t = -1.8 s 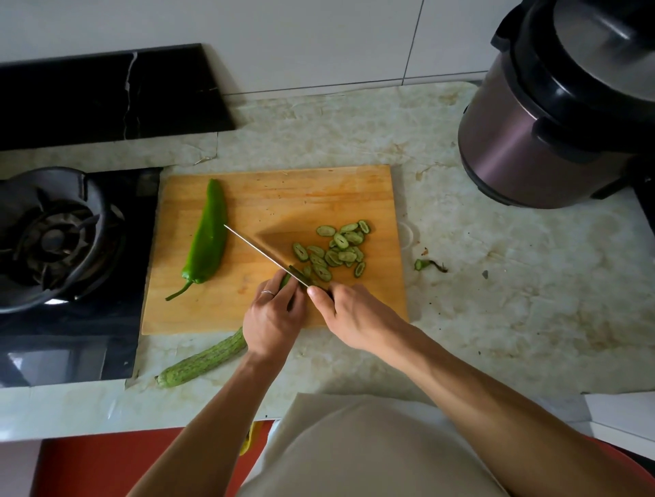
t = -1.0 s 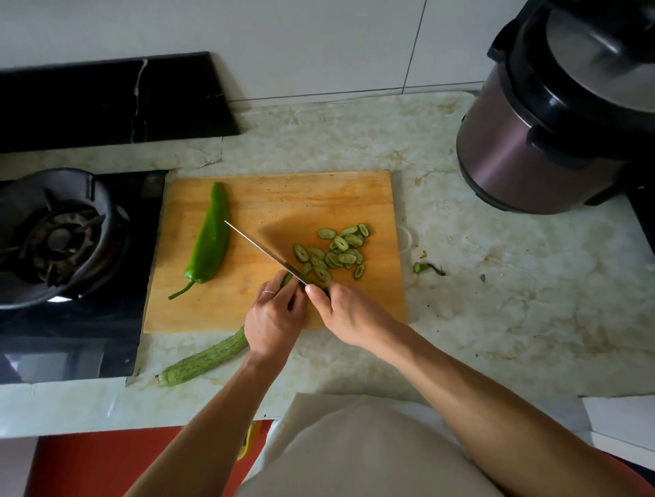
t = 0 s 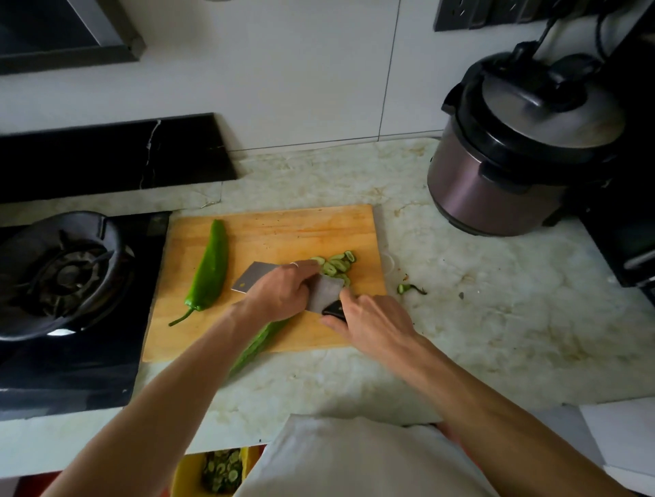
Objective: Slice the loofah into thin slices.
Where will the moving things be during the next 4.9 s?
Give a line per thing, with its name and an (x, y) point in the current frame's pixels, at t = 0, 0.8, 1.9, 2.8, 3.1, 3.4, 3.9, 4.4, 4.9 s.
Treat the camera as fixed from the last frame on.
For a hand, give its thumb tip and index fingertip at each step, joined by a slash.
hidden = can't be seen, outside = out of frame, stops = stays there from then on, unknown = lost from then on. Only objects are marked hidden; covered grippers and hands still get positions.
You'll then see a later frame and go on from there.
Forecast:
kitchen knife with black handle: (317, 293) (311, 293) (295, 300) (297, 293) (295, 291) (293, 290) (290, 292) (292, 289) (298, 287)
long green loofah: (260, 340) (214, 374) (227, 357) stops
left hand: (298, 286)/(318, 268) (274, 316)/(261, 304) (291, 314)/(289, 298) (289, 314)/(288, 299) (289, 314)/(288, 299) (290, 314)/(288, 300) (291, 313)/(289, 305) (290, 313)/(288, 301) (290, 310)/(288, 298)
right hand: (320, 313)/(343, 289) (330, 291)/(339, 325) (320, 313)/(346, 332) (316, 305)/(339, 331) (314, 304)/(335, 328) (311, 302)/(332, 323) (308, 306)/(330, 325) (309, 301)/(328, 323) (313, 301)/(336, 330)

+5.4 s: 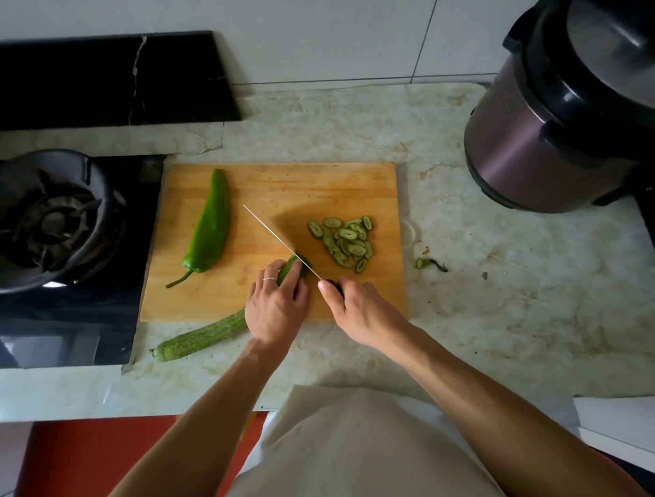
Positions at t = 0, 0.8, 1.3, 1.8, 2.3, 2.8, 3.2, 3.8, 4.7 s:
kitchen knife with black handle: (301, 259) (308, 259) (303, 269) (303, 263) (305, 258) (297, 259) (314, 250) (306, 263) (300, 256)
right hand: (321, 280)/(334, 300) (330, 278)/(342, 303) (324, 285)/(344, 308) (322, 281)/(340, 305) (325, 274)/(341, 304) (319, 277)/(331, 298) (332, 269)/(343, 293) (330, 281)/(347, 309) (321, 272)/(334, 302)

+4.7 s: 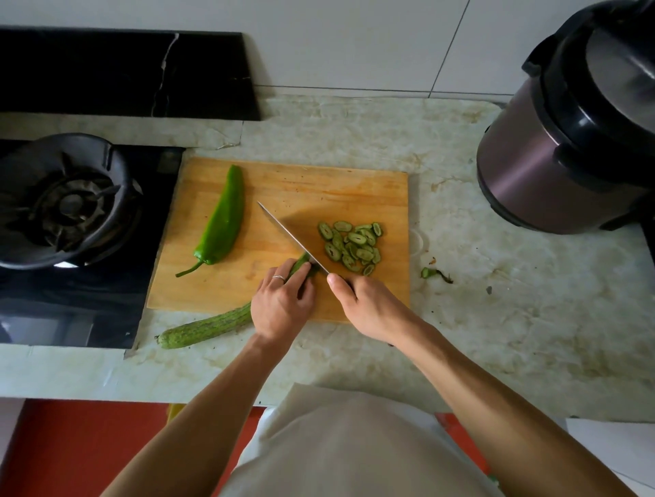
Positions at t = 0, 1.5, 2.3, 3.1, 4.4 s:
kitchen knife with black handle: (311, 255) (316, 263) (317, 266) (323, 255) (300, 270)
left hand: (305, 279)/(305, 267) (303, 284)/(305, 269) (303, 282)/(306, 267) (304, 282)/(306, 268) (292, 286)/(294, 273)
right hand: (330, 273)/(340, 303) (339, 280)/(348, 313) (339, 277)/(355, 311) (345, 267)/(352, 299) (324, 288)/(346, 321)

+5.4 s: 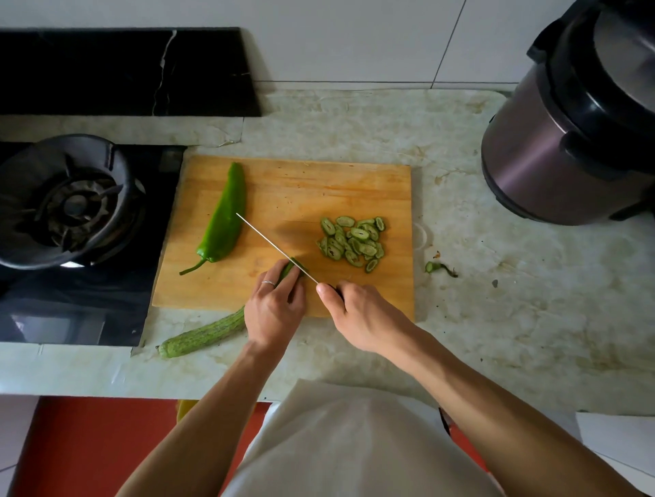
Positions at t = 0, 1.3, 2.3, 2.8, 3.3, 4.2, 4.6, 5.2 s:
kitchen knife with black handle: (297, 265) (311, 252) (300, 272) (298, 263) (299, 268) (331, 263) (344, 252) (310, 274)
long green loofah: (233, 323) (232, 324) (233, 324) (232, 323) (234, 323) (220, 334) (220, 334) (228, 328)
left hand: (294, 281)/(301, 269) (296, 281)/(295, 270) (297, 283)/(302, 272) (296, 280)/(298, 269) (296, 280)/(296, 271) (299, 259)/(305, 251) (287, 246)/(296, 232) (291, 290)/(290, 273)
right hand: (319, 282)/(338, 310) (330, 272)/(344, 302) (321, 289)/(340, 319) (319, 279)/(342, 314) (321, 285)/(336, 313) (341, 290)/(364, 274) (364, 280)/(388, 299) (335, 292)/(362, 322)

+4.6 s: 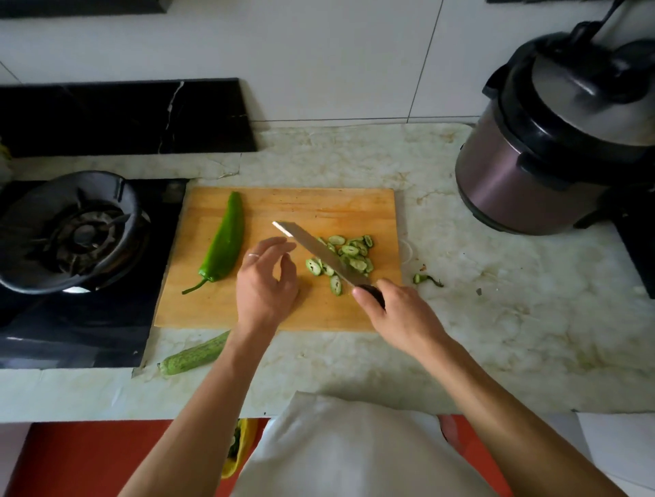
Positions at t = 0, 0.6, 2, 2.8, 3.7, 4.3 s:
kitchen knife with black handle: (336, 263) (305, 283) (295, 280) (290, 275) (305, 268) (301, 286)
long green loofah: (222, 344) (229, 341) (235, 344) stops
left hand: (283, 259)/(291, 247) (287, 305)/(286, 289) stops
right hand: (355, 287)/(378, 305) (329, 299)/(355, 327) (318, 293)/(338, 316) (307, 287)/(325, 312) (323, 282)/(340, 312) (321, 301)/(341, 324)

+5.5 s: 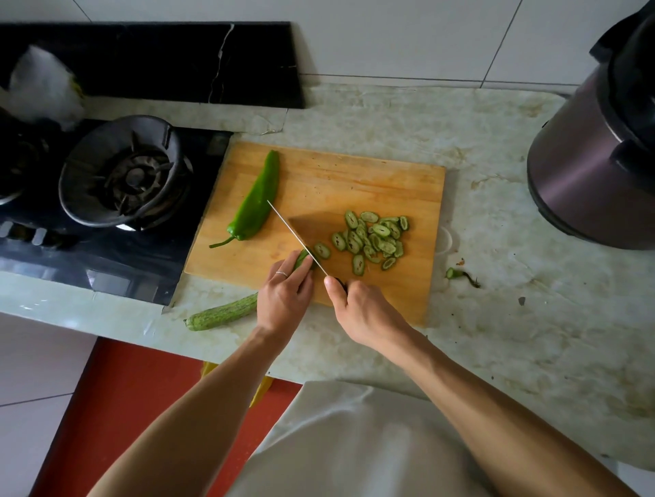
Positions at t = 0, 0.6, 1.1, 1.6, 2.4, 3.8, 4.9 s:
kitchen knife with black handle: (312, 256) (327, 254) (314, 264) (312, 262) (311, 256) (316, 265) (312, 260)
right hand: (327, 274)/(341, 301) (342, 273)/(352, 305) (330, 282)/(347, 309) (328, 280)/(343, 306) (326, 274)/(341, 303) (332, 283)/(351, 315) (327, 279)/(341, 307)

